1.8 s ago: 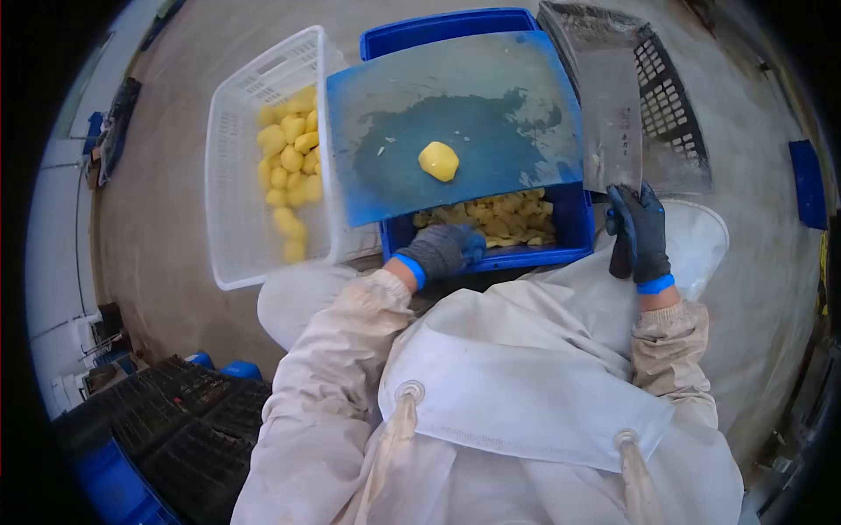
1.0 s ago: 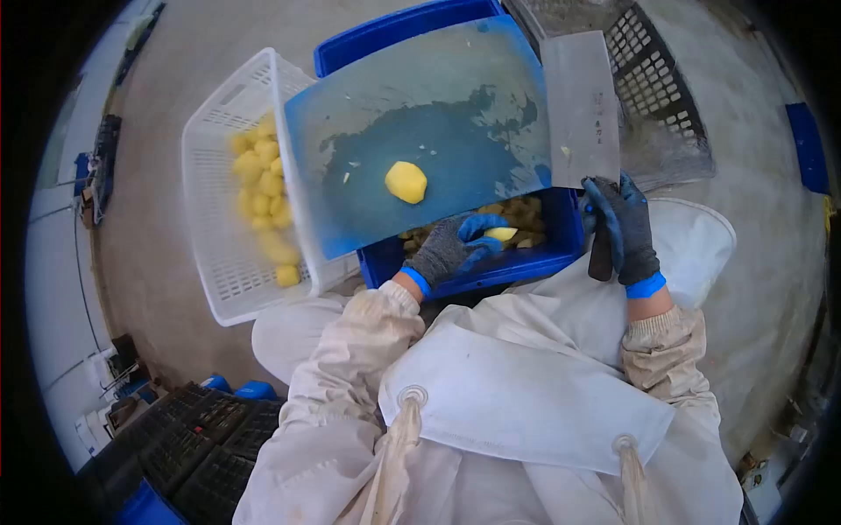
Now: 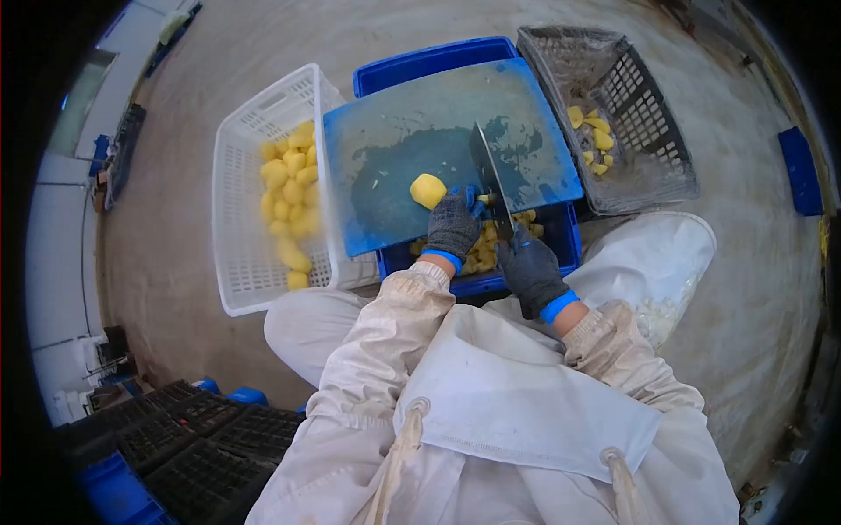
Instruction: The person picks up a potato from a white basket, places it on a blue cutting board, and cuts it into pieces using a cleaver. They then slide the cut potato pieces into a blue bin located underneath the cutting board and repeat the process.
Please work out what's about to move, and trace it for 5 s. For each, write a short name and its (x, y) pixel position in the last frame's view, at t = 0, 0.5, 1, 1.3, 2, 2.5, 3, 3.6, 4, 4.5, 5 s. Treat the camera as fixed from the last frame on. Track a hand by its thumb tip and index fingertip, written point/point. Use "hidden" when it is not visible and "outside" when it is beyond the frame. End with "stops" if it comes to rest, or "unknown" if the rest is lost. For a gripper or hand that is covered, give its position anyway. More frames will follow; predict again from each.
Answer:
steel cleaver: (493, 184) (605, 158) (611, 144) (602, 142) (578, 154) (524, 180) (508, 191) (592, 144) (615, 139) (609, 137) (586, 143)
small potato piece: hidden hidden hidden (513, 236) (505, 217) (488, 190) (486, 189) hidden hidden hidden hidden
left hand: (482, 204)/(476, 194) (481, 250)/(498, 232) (529, 237)/(529, 226) (511, 234)/(518, 227) (498, 230)/(497, 213) (485, 208)/(473, 188) (485, 200)/(474, 187) (493, 212)/(505, 186) (505, 265)/(519, 248) (508, 233)/(508, 226) (524, 221)/(519, 201)
right hand: (499, 245)/(512, 238) (605, 209)/(605, 206) (607, 191)/(607, 191) (601, 188)/(601, 192) (586, 209)/(583, 205) (551, 241)/(552, 227) (549, 245)/(550, 230) (593, 203)/(590, 198) (611, 196)/(609, 195) (606, 184)/(605, 184) (592, 195)/(590, 194)

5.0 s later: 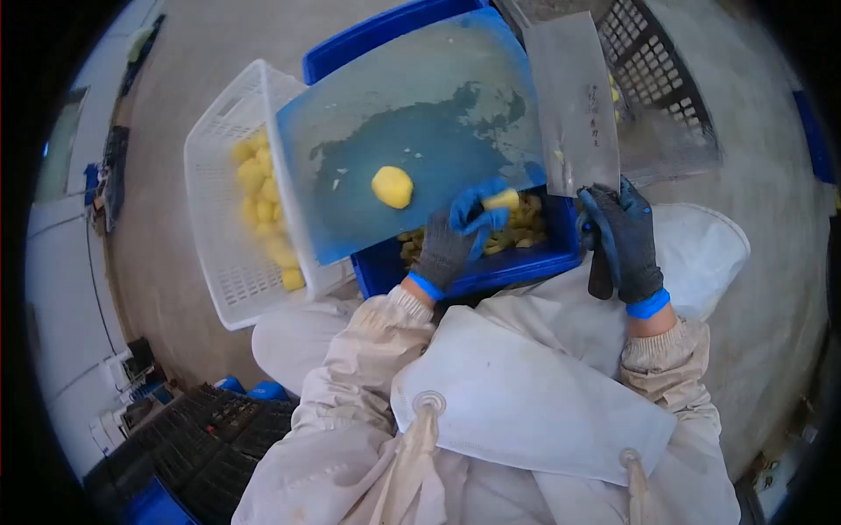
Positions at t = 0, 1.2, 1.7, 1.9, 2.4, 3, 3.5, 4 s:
steel cleaver: (576, 115) (572, 119) (601, 97) (605, 86) (621, 99) (636, 103) (621, 101) (624, 101)
left hand: (502, 218)/(496, 192) (469, 210)/(482, 182) (467, 264)/(440, 217) (494, 234)/(475, 213) (494, 220)/(479, 196) (507, 217)/(504, 207) (549, 221)/(552, 216) (537, 234)/(546, 215)
right hand: (585, 189)/(583, 185) (597, 208)/(598, 188) (614, 158)/(616, 152) (608, 138)/(610, 133) (624, 146)/(626, 145) (632, 145)/(631, 138) (628, 140)/(628, 134) (634, 150)/(626, 144)

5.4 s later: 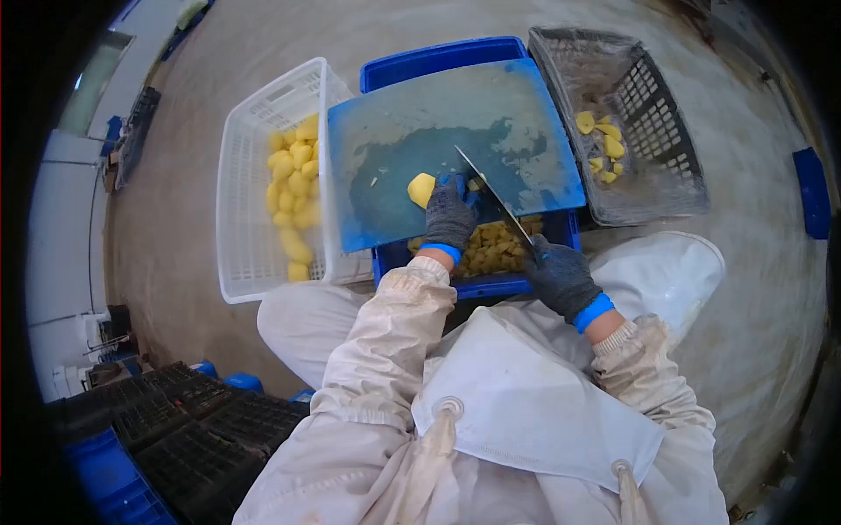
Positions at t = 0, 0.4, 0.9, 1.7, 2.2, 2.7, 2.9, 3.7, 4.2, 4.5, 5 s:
steel cleaver: (494, 197) (579, 152) (594, 148) (586, 149) (587, 148) (591, 151) (587, 144) (566, 148) (453, 172) (436, 192) (439, 194)
left hand: (476, 192)/(468, 177) (485, 199)/(491, 173) (433, 275)/(437, 261) (522, 241)/(518, 235) (506, 265)/(506, 261) (478, 243)/(477, 236) (503, 239)/(503, 230) (389, 206)/(384, 183) (417, 209)/(405, 188) (419, 202)/(405, 186) (418, 201)/(405, 184)
right hand: (527, 257)/(534, 251) (600, 225)/(593, 211) (603, 204)/(603, 207) (597, 196)/(597, 194) (596, 201)/(594, 193) (598, 199)/(597, 193) (597, 186)/(595, 187) (581, 213)/(579, 202) (487, 241)/(505, 219) (475, 250)/(483, 239) (477, 247)/(486, 241)

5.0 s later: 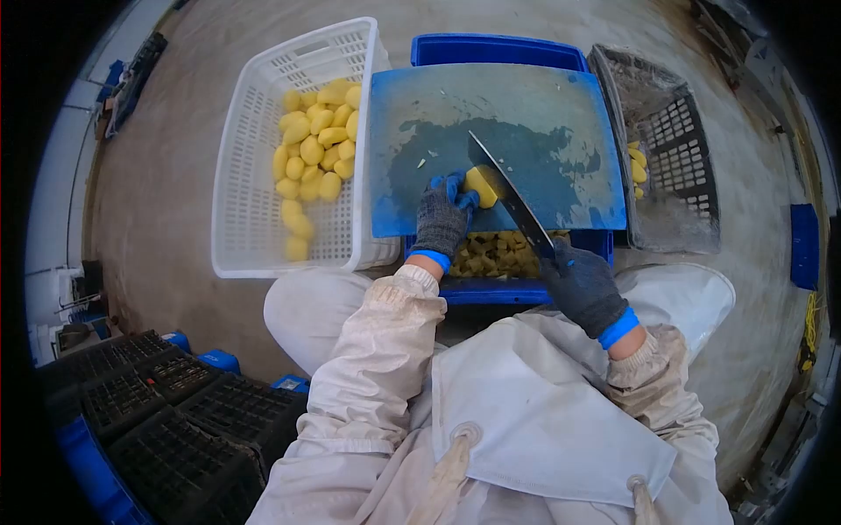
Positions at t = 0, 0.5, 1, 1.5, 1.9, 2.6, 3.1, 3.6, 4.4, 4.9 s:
steel cleaver: (511, 194) (504, 196) (491, 194) (569, 208) (530, 220) (523, 208) (635, 222) (562, 150) (571, 157) (566, 152)
rounded peeled potato chunk: (480, 186) (478, 190) (486, 183) (505, 192) (496, 196) (501, 197) (511, 288) hidden hidden hidden
long peeled potato: hidden hidden hidden hidden hidden hidden hidden hidden (359, 227) (405, 119)
left hand: (473, 194)/(460, 173) (471, 194)/(460, 180) (470, 200)/(462, 183) (494, 217)/(499, 180) (490, 212)/(480, 181) (491, 212)/(481, 177) (483, 234)/(490, 190) (279, 212)/(276, 203) (349, 224)/(336, 217) (426, 134)/(413, 118)
right hand: (545, 258)/(551, 252) (541, 261)/(549, 256) (524, 256)/(533, 241) (578, 287)/(580, 278) (546, 291)/(553, 287) (538, 282)/(545, 275) (630, 294)/(625, 288) (581, 220)/(582, 200) (585, 219)/(585, 212) (581, 222)/(581, 210)

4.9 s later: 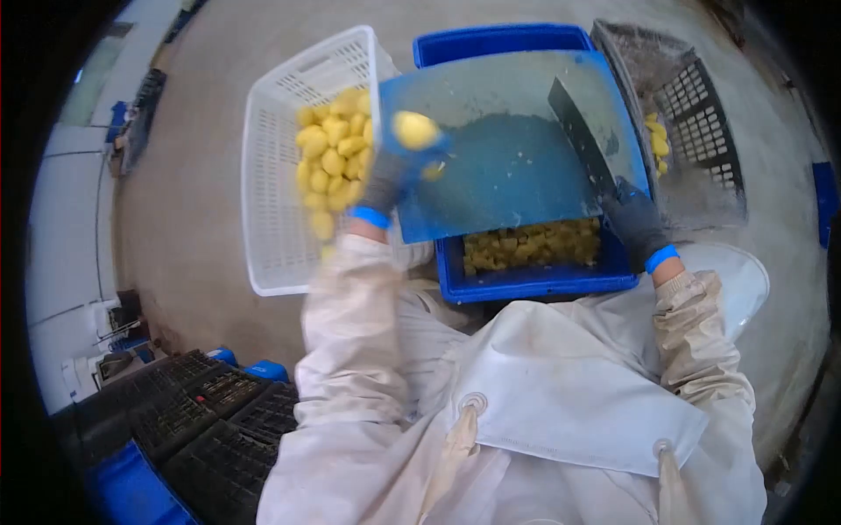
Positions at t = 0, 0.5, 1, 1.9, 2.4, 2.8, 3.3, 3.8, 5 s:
steel cleaver: (582, 138) (560, 176) (563, 175) (555, 161) (522, 138) (473, 168) (514, 175) (483, 159) (652, 168)
long peeled potato: (415, 130) (510, 167) (523, 166) (520, 162) (520, 164) (457, 179) (479, 172) (480, 172) hidden
left hand: (438, 142)/(424, 128) (502, 163)/(483, 142) (521, 161)/(497, 136) (522, 160)/(496, 137) (522, 168)/(497, 143) (465, 180)/(442, 167) (466, 192)/(448, 169) (471, 180)/(456, 171) (528, 172)/(546, 159)
right hand: (605, 208)/(603, 196) (571, 248)/(575, 235) (578, 248)/(575, 240) (576, 229)/(577, 216) (537, 207)/(544, 205) (500, 229)/(503, 220) (540, 248)/(551, 236) (521, 221)/(531, 212) (646, 238)/(645, 228)

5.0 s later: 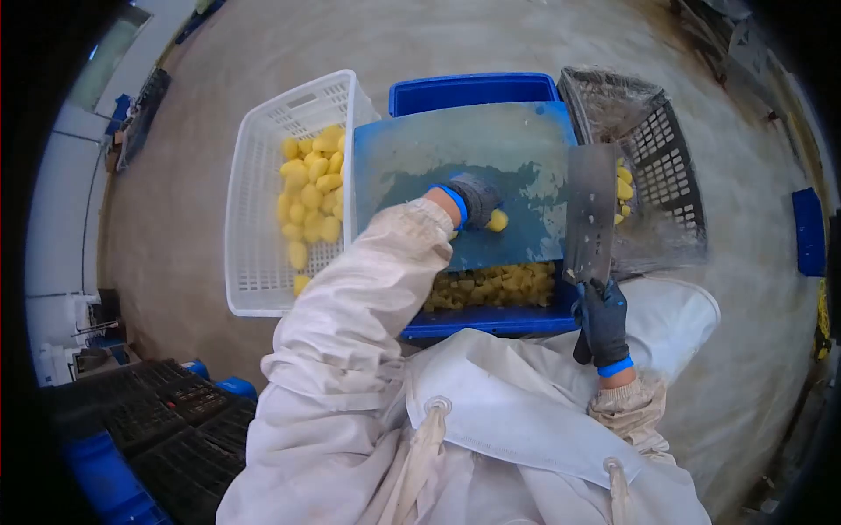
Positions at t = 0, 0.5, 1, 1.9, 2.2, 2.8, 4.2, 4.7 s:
steel cleaver: (590, 217) (516, 223) (489, 189) (522, 180) (518, 171) (463, 189) (441, 164) (502, 269)
long peeled potato: hidden (450, 230) (445, 225) (436, 217) (451, 214) (449, 206) (437, 207) (475, 290)
long peeled potato half: (495, 218) (479, 202) (480, 204) (478, 203) (478, 203) (477, 196) (474, 198) (503, 278)
left hand: (475, 220)/(496, 208) (460, 202)/(460, 177) (472, 208)/(461, 194) (439, 214)/(410, 191) (456, 218)/(431, 192) (495, 251)/(486, 213) (419, 256)/(416, 228) (270, 255)/(269, 254)
right hand: (580, 283)/(582, 273) (542, 284)/(545, 273) (517, 252)/(526, 249) (545, 253)/(550, 241) (558, 232)/(560, 217) (516, 170)/(519, 164) (505, 155)/(507, 153) (557, 245)/(550, 238)

